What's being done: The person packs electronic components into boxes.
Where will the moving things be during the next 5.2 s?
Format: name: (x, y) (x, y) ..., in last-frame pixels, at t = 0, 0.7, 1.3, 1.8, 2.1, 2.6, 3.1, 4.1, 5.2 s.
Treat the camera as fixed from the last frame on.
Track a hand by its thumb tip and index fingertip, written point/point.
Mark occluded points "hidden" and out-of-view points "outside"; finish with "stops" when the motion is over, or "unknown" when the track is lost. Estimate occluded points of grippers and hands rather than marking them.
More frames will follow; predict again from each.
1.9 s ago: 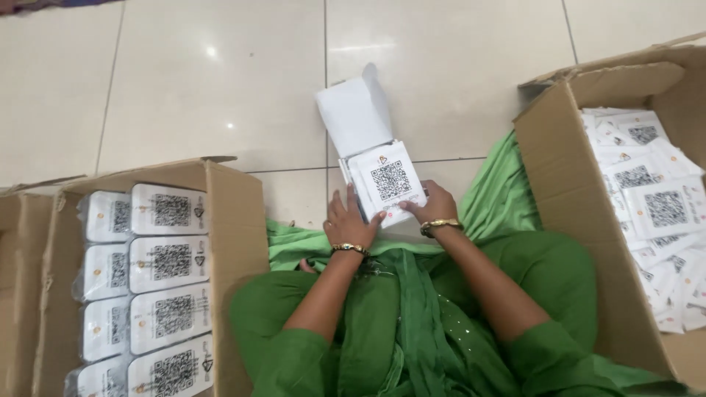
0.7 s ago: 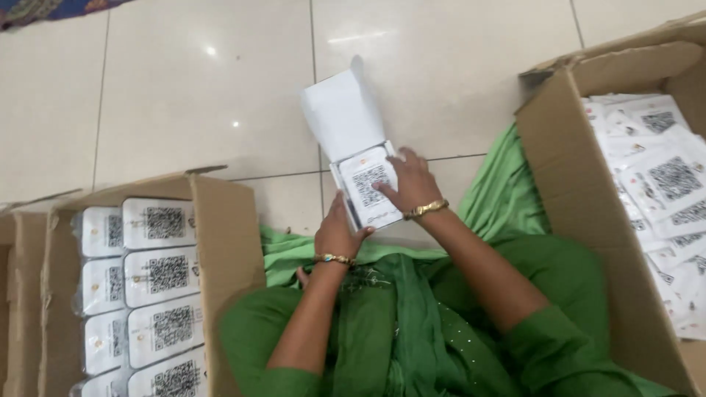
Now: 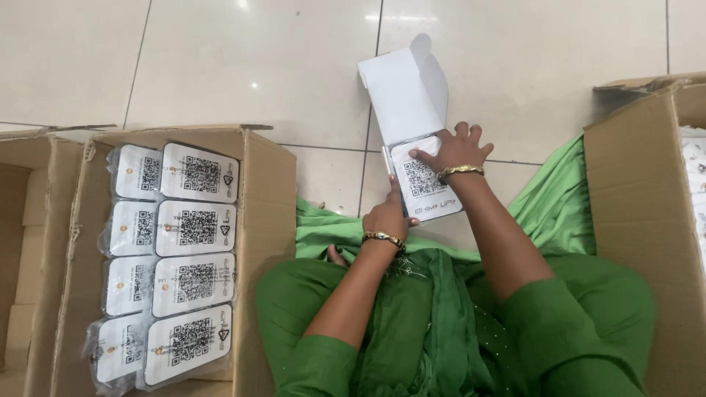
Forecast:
white product box: (419, 182) (421, 157) (421, 157) (421, 157) (421, 157) (416, 196) (415, 186) (424, 188) (414, 190)
plastic-wrapped QR soundbox: (425, 178) (442, 203) (225, 308) (217, 198) (237, 169) (206, 184) stops
left hand: (416, 222)/(390, 173) (441, 216)/(404, 153) (181, 338)/(119, 291) (212, 204)/(185, 206) (243, 183)/(218, 183) (225, 193)/(166, 181) (377, 98)/(362, 109) (394, 206)/(390, 142) (398, 229)/(383, 200)
right hand: (411, 157)/(442, 138) (446, 180)/(450, 164) (177, 294)/(199, 248) (240, 217)/(230, 192) (233, 223)/(225, 201) (425, 225)/(432, 187) (437, 221)/(441, 223) (457, 191)/(494, 151) (434, 229)/(446, 201)

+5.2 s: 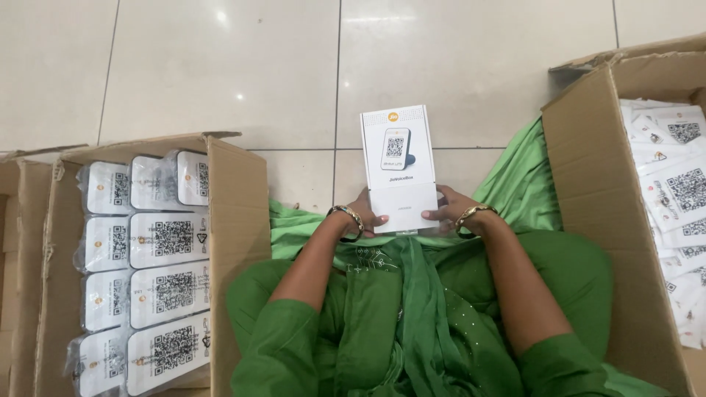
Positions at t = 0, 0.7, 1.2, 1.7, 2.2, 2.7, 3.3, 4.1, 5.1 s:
white product box: (399, 176) (398, 161) (397, 144) outside outside hidden hidden hidden hidden
white product box: hidden hidden hidden outside outside outside outside (389, 144) (400, 147)
left hand: (388, 218)/(371, 191) (386, 213)/(365, 171) (370, 191)/(357, 153) (394, 178)/(390, 145) (383, 185)/(380, 157) (381, 214)/(375, 199) (384, 220)/(378, 209) (393, 164)/(378, 162) (391, 179)/(360, 150)
right hand: (422, 212)/(432, 185) (423, 211)/(439, 147) (403, 180)/(448, 142) outside outside (378, 81)/(384, 45) (339, 91)/(356, 57) (429, 156)/(442, 143) (431, 111)/(470, 64)

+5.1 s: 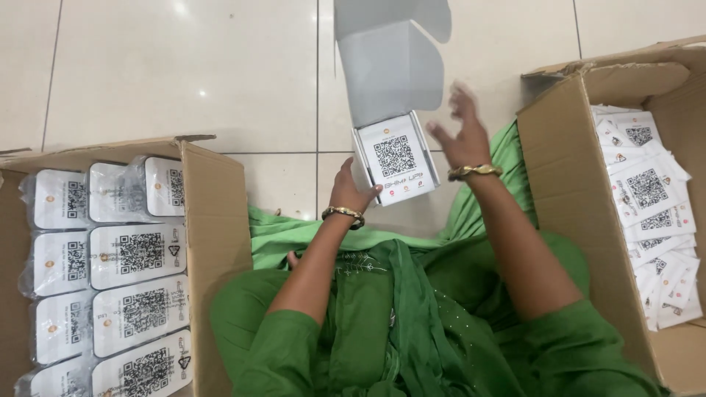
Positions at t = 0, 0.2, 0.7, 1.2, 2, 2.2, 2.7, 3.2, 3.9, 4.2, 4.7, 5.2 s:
white product box: (395, 161) (394, 163) (401, 159) (401, 159) (387, 170) (389, 159) (376, 177) (376, 177) (386, 164) (394, 179) (387, 185) (386, 173)
QR code card: (395, 158) (405, 156) (701, 141) (630, 188) stops
plastic-wrapped QR soundbox: hidden hidden (401, 155) (401, 155) (392, 167) (403, 164) (262, 261) (153, 253) (167, 250) stops
left hand: (380, 188)/(349, 159) (392, 192)/(350, 157) (596, 175)/(609, 141) (375, 208)/(343, 170) (380, 211)/(359, 164) (387, 205)/(362, 158) (240, 276)/(223, 233) (142, 266)/(110, 259) (151, 251)/(55, 253) (333, 160)/(303, 139) (344, 151)/(323, 111) (354, 193)/(339, 133)
right hand: (424, 126)/(460, 82) (411, 184)/(433, 160) (678, 185)/outside (426, 152)/(428, 135) (382, 137)/(410, 131) (408, 136)/(425, 137) (228, 230)/(237, 201) (188, 231)/(167, 227) (363, 195)/(361, 171) (397, 220)/(393, 217) (388, 239)/(389, 214) (421, 169)/(440, 122)

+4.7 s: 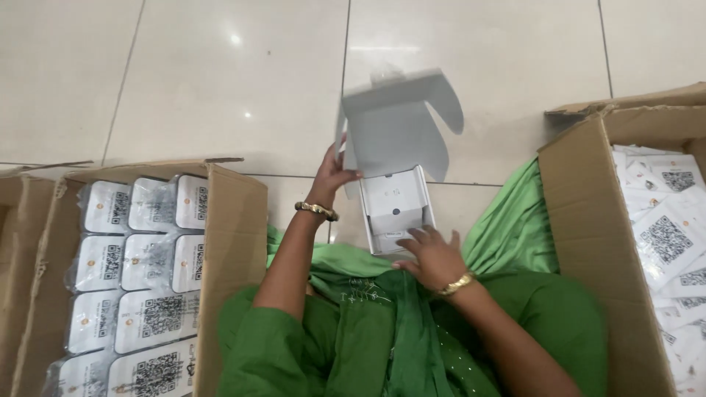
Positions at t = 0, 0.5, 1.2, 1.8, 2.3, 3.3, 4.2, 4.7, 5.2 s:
white product box: (397, 210) (396, 199) (393, 199) (395, 197) (385, 183) (383, 176) (518, 180) hidden hidden
left hand: (360, 173)/(343, 134) (366, 214)/(357, 155) (372, 213)/(363, 155) (374, 213)/(366, 154) (341, 203)/(360, 170) (369, 224)/(346, 164) (395, 203)/(383, 158) (416, 231)/(423, 204) (414, 232)/(421, 204)
right hand: (396, 263)/(399, 238) (434, 196)/(455, 152) (433, 199)/(452, 160) (438, 205)/(450, 165) (448, 227)/(418, 195) (406, 228)/(412, 174) (556, 230)/(541, 205) unknown

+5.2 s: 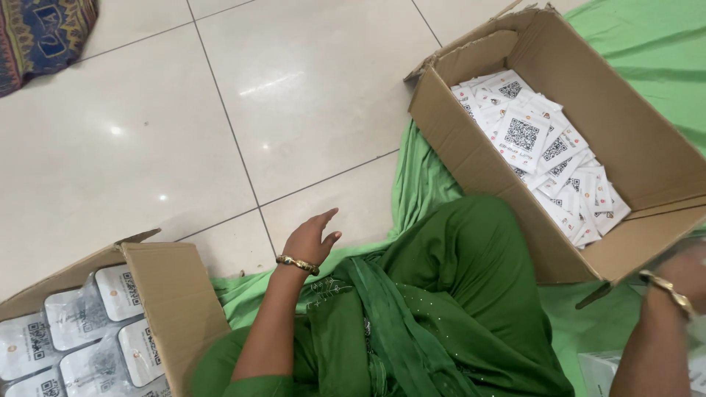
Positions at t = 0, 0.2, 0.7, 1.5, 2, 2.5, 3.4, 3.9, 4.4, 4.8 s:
QR code card: (522, 135) (522, 135) (527, 149) (533, 173) stops
white product box: hidden hidden hidden hidden hidden (256, 222) (316, 206) (323, 205) (329, 213) (305, 227)
QR code card: hidden hidden hidden hidden hidden hidden hidden hidden (326, 212) (329, 196)
left hand: (339, 234)/(335, 208) (337, 234)/(334, 208) (316, 248)/(311, 227) (322, 244)/(316, 224) (311, 243)/(299, 227) (273, 221)/(255, 245) (287, 216)/(301, 224) (307, 227)/(309, 247) (320, 227)/(285, 201) (345, 209)/(308, 187)
right hand: (643, 219)/(672, 204) (583, 175)/(601, 161) (472, 174)/(476, 151) (359, 207)/(360, 190) (358, 241)/(360, 229) (276, 208)/(277, 175) (336, 227)/(359, 211) (363, 211)/(373, 205) (335, 219)/(349, 184) (351, 199)/(357, 183)

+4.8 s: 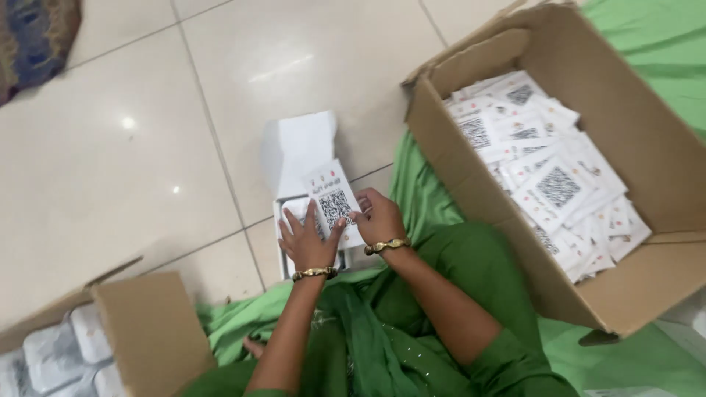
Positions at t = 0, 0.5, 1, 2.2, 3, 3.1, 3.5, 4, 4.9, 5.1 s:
white product box: (309, 235) (309, 235) (325, 229) (241, 285) (241, 285) (241, 285) (241, 285) (305, 241) (266, 252) (264, 253)
QR code card: (334, 205) (531, 128) (531, 149) stops
plastic-wrapped QR soundbox: (302, 226) (302, 226) (324, 228) (287, 257) (174, 392) (179, 379) (182, 384) outside stops
left hand: (350, 222)/(311, 197) (467, 162)/(471, 127) (328, 271)/(284, 236) (280, 290)/(220, 231) outside (177, 389)/outside (188, 394)/outside (129, 383)/outside (259, 214)/(262, 186) (284, 233)/(273, 192)
right hand: (357, 211)/(364, 193) (552, 144)/(581, 124) (333, 214)/(344, 188) (282, 214)/(280, 204) (286, 288)/(281, 275) (300, 284)/(296, 271) (333, 263)/(331, 245) (354, 257)/(351, 255) (341, 227)/(358, 217) (351, 197)/(385, 157)

